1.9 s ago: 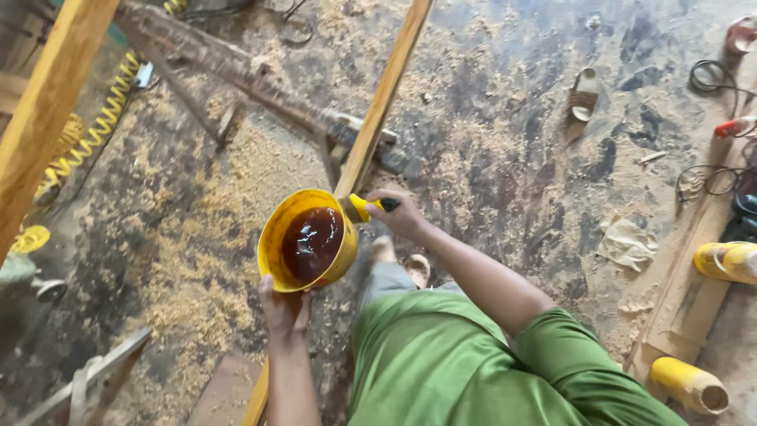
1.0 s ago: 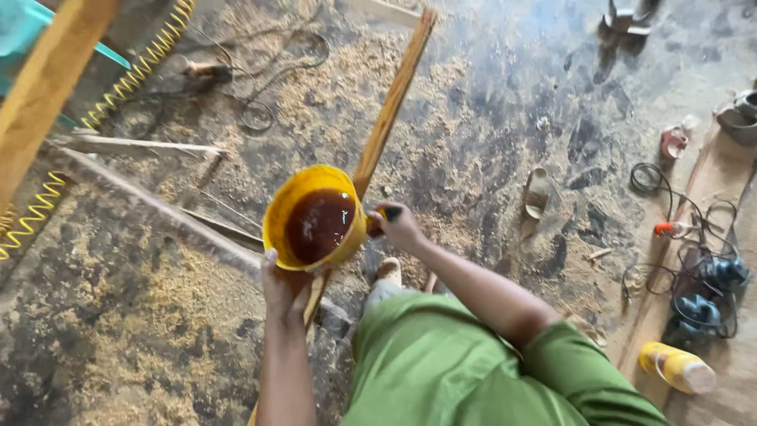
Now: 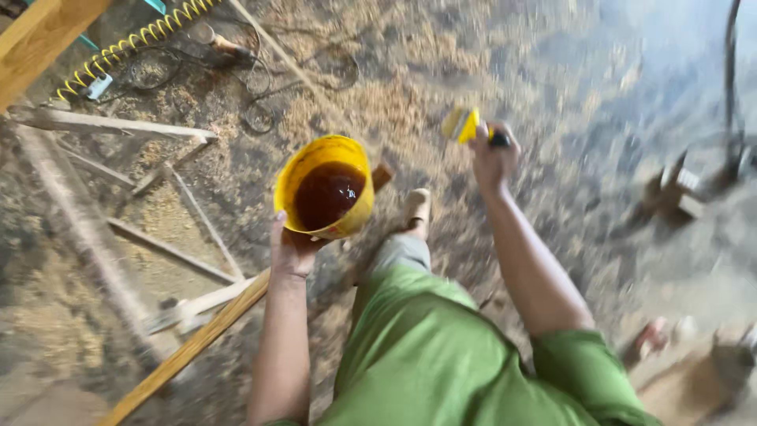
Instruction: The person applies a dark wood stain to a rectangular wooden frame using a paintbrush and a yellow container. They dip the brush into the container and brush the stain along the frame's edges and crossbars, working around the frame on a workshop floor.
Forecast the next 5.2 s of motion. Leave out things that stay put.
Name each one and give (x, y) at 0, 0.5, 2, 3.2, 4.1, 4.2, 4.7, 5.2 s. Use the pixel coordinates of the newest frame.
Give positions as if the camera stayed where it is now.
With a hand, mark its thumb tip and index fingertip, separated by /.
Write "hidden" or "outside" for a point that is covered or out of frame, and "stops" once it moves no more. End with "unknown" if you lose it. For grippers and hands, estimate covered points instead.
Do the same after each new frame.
yellow plastic container: (324, 188) outside outside outside outside outside outside outside
yellow-handled paintbrush: (471, 128) (568, 15) outside outside outside outside outside outside
left hand: (282, 212)/(302, 192) (359, 20)/(358, 26) outside outside outside outside outside outside
right hand: (481, 127)/(482, 130) (586, 7)/(584, 7) outside outside outside outside outside outside

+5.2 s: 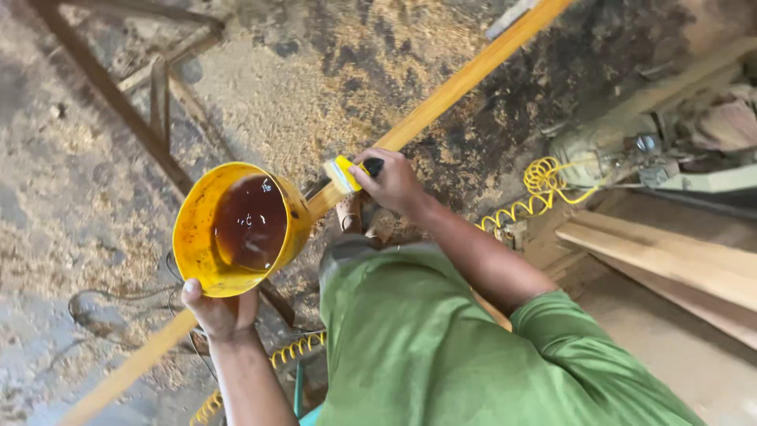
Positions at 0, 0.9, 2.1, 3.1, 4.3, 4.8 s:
yellow plastic container: (240, 230) (409, 38) (262, 145) (268, 142) outside outside
yellow-handled paintbrush: (350, 173) outside (327, 116) (408, 100) outside outside
left hand: (198, 282)/(212, 219) (383, 68)/(376, 54) (243, 193)/(248, 168) (242, 191)/(253, 164) outside outside
right hand: (355, 172)/(360, 166) outside (330, 126)/(339, 128) (392, 81)/(408, 68) outside outside

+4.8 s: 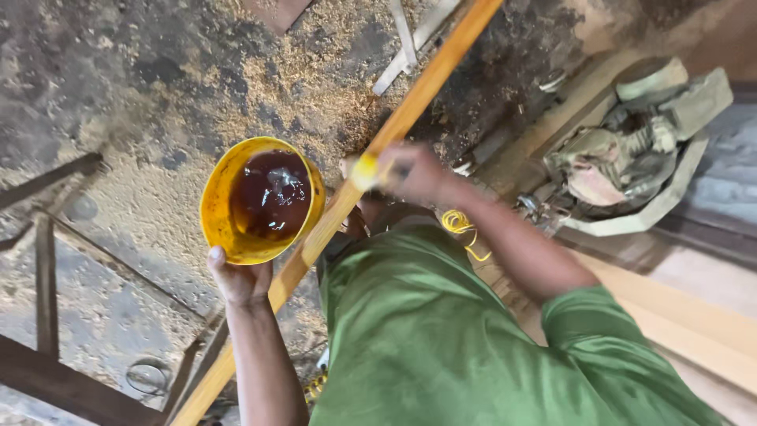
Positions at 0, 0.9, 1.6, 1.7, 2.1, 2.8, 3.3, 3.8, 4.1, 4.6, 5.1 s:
yellow plastic container: (261, 200) (342, 196) (590, 19) (622, 1) outside outside outside outside outside outside outside
yellow-handled paintbrush: (369, 170) (489, 50) (616, 83) (638, 74) (712, 43) outside outside (656, 16) (646, 18) (651, 11) outside
left hand: (218, 247)/(231, 194) (308, 241)/(312, 193) (557, 25)/(542, 13) outside outside outside outside outside outside outside outside
right hand: (380, 179)/(382, 172) (503, 44)/(506, 40) (633, 84)/(627, 83) (656, 77)/(650, 75) (733, 51)/(724, 58) outside (733, 1)/outside (658, 25)/(653, 22) (647, 26)/(640, 22) (650, 17)/(646, 17) outside/(639, 0)

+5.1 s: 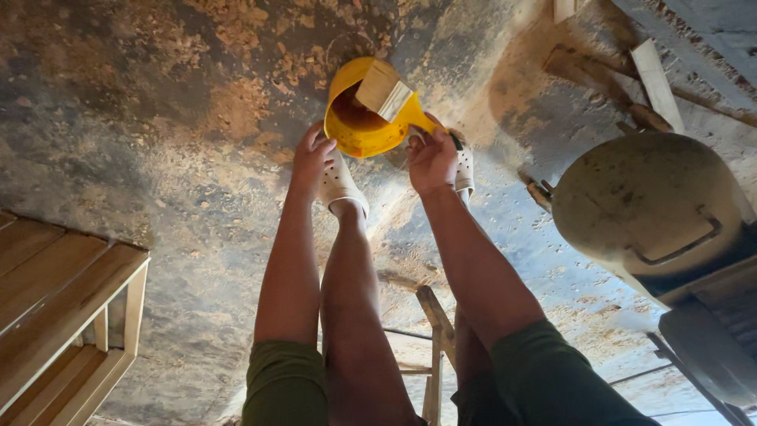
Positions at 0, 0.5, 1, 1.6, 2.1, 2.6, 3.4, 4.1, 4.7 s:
left hand: (332, 142)/(325, 123) (334, 144)/(327, 128) (331, 151)/(324, 135) (335, 157)/(328, 141) (339, 160)/(330, 143) (341, 162)/(333, 144) (345, 161)/(336, 144) (346, 162)/(336, 143) (348, 185)/(350, 194)
right hand: (437, 130)/(428, 116) (451, 126)/(433, 120) (438, 140)/(423, 138) (427, 142)/(417, 140) (427, 142)/(416, 139) (424, 142)/(416, 136) (404, 152)/(400, 147) (403, 148)/(401, 140) (430, 191)/(426, 186)

